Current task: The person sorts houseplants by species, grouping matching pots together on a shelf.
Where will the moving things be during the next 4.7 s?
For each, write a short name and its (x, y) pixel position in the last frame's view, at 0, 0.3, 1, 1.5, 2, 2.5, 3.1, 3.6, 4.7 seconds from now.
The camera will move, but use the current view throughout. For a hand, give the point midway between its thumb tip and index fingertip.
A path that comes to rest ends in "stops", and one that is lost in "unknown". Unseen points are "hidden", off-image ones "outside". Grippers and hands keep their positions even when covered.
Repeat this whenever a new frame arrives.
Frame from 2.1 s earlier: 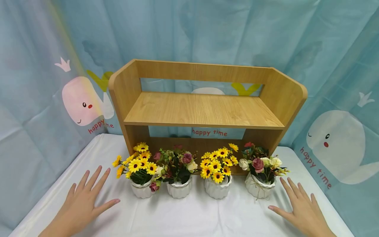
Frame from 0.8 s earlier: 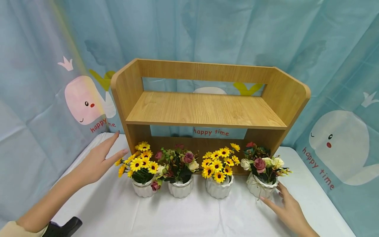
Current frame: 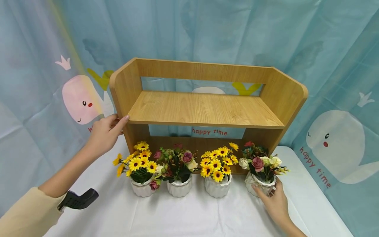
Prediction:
white pot of roses with twine bow: (261, 172) (261, 173) (260, 172) (260, 173) (261, 173) (266, 173) (275, 167) (281, 157) (284, 131)
right hand: (263, 182) (264, 181) (266, 180) (265, 181) (265, 179) (271, 180) (284, 174) (290, 165) (298, 137)

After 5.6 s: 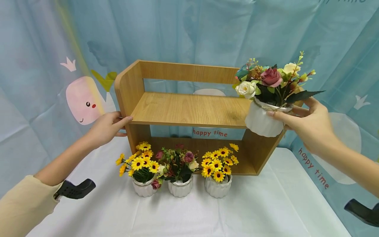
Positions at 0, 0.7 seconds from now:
white pot of roses with twine bow: (271, 97) (247, 83)
right hand: (279, 102) (251, 84)

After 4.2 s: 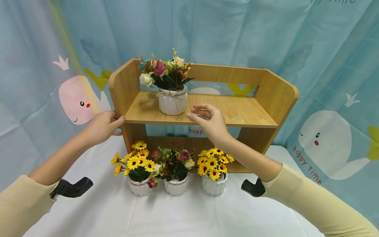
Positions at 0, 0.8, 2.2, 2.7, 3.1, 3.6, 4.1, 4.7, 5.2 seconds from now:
white pot of pink and cream roses: (175, 170) (175, 170) (175, 170) (175, 170) (170, 175) stops
right hand: (187, 111) (179, 138) (178, 181) (176, 185) (174, 187) (174, 181) (171, 182) (170, 188) (169, 192)

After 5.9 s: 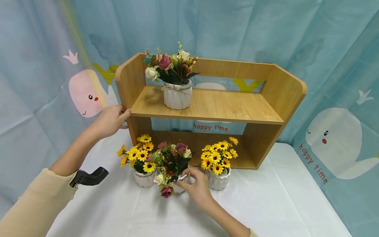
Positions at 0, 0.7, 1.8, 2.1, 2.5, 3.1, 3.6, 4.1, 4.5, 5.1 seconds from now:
white pot of pink and cream roses: (173, 168) (178, 161) (189, 147) (194, 141) (201, 132) (216, 111) (232, 91) (241, 78) (241, 73) (242, 68)
right hand: (174, 182) (181, 175) (196, 163) (202, 156) (214, 147) (227, 123) (240, 100) (248, 87) (248, 82) (245, 76)

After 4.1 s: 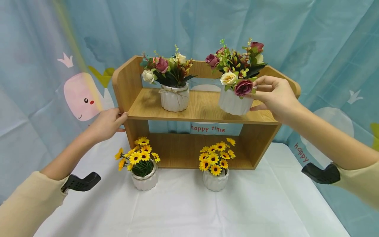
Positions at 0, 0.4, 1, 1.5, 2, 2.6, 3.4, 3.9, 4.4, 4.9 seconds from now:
white pot of pink and cream roses: (237, 80) (237, 75) (238, 70) (233, 86) stops
right hand: (244, 89) (244, 84) (241, 78) (237, 91) (237, 91) (247, 94) (242, 123) (235, 144) (229, 157) (227, 164)

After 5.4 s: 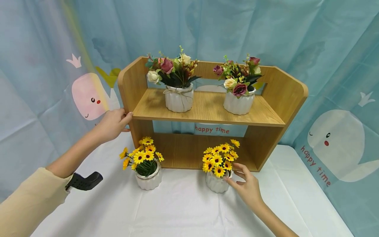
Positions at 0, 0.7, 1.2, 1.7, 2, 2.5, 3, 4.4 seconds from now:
white pot of yellow sunflowers: (219, 167) (219, 167) (219, 167) (218, 167) (218, 167) (218, 166) (216, 160) (190, 146)
right hand: (226, 173) (222, 176) (219, 174) (219, 173) (220, 173) (220, 173) (218, 167) (191, 150)

